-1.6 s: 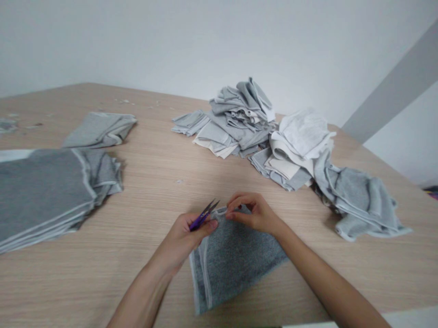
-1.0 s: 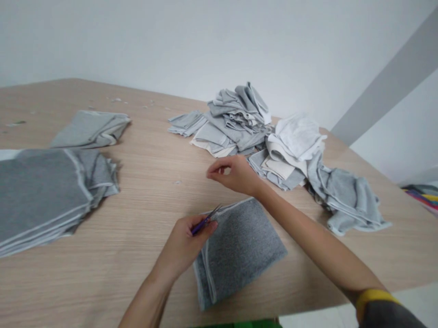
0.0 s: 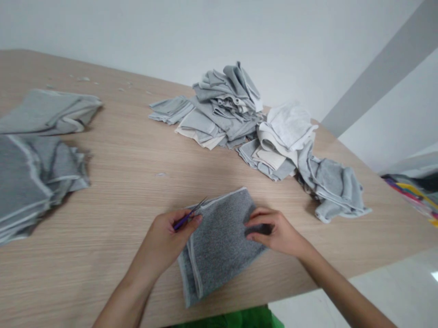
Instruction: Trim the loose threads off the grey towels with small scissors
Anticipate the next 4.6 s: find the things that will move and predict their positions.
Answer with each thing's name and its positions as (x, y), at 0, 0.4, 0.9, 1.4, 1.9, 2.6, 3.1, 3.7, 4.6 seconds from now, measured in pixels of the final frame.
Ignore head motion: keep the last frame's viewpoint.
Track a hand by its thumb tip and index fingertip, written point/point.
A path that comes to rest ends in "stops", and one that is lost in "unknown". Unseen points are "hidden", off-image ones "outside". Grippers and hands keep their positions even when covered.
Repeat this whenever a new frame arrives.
right hand: (247, 240)/(244, 232) (248, 227)/(243, 232) (191, 166)/(191, 169) (183, 162)/(174, 162) (241, 198)/(240, 194) (251, 180)/(249, 184) (255, 167)/(255, 172) (180, 165)/(179, 168) (206, 162)/(197, 153)

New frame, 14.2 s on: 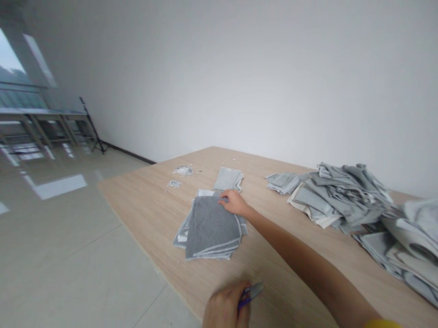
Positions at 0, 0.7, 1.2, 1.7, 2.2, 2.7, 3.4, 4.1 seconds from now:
small purple scissors: (249, 294) (246, 288) (241, 278) (237, 277) (284, 313) outside outside outside
folded grey towel with white edging: (212, 225) (273, 208) (359, 306) (353, 310) (351, 308) (348, 306) (351, 306) (352, 306)
left hand: (239, 304)/(251, 285) (243, 291)/(250, 280) (242, 283)/(242, 270) (241, 281)/(236, 270) (312, 324)/(291, 299) outside/(330, 324) outside outside/(332, 324)
right hand: (218, 201)/(218, 200) (297, 178)/(287, 180) (357, 250)/(351, 249) (406, 313)/(387, 295) outside outside outside outside

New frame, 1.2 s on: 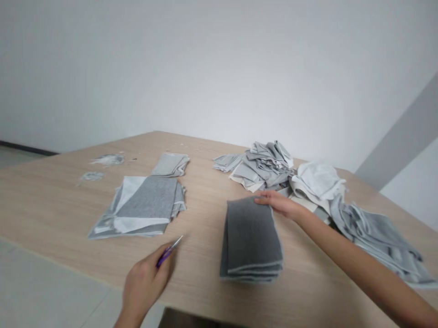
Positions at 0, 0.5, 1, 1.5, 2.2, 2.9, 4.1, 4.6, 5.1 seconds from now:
small purple scissors: (169, 251) (166, 251) (199, 260) (234, 265) (233, 268) (234, 270) (270, 282) (276, 283) (280, 283)
left hand: (169, 253)/(173, 244) (170, 252)/(168, 246) (219, 259)/(211, 250) (244, 266)/(241, 256) (244, 271)/(241, 259) (239, 272)/(240, 256) (267, 281)/(271, 265) unknown
right hand: (253, 201)/(253, 203) (280, 232)/(274, 226) (288, 256)/(275, 250) (285, 256)/(275, 253) (287, 254)/(278, 253) (283, 271)/(278, 268) (290, 266)/(286, 268) (290, 269)/(288, 270) (291, 271)/(290, 271)

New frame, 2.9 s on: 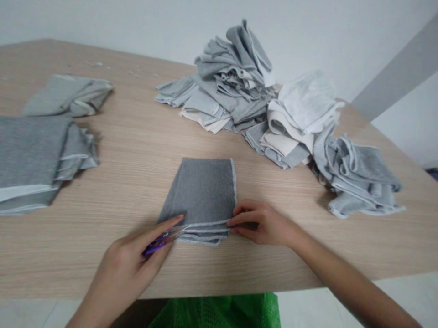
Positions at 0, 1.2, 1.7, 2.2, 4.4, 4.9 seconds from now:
small purple scissors: (164, 241) (213, 249) (222, 245) (231, 242) hidden hidden
left hand: (173, 241)/(180, 219) (208, 249)/(219, 226) unknown
right hand: (233, 233)/(227, 230) (242, 226)/(237, 229) (242, 229)/(240, 231) (244, 230)/(242, 232) (256, 215)/(256, 218) (253, 202)/(253, 205)

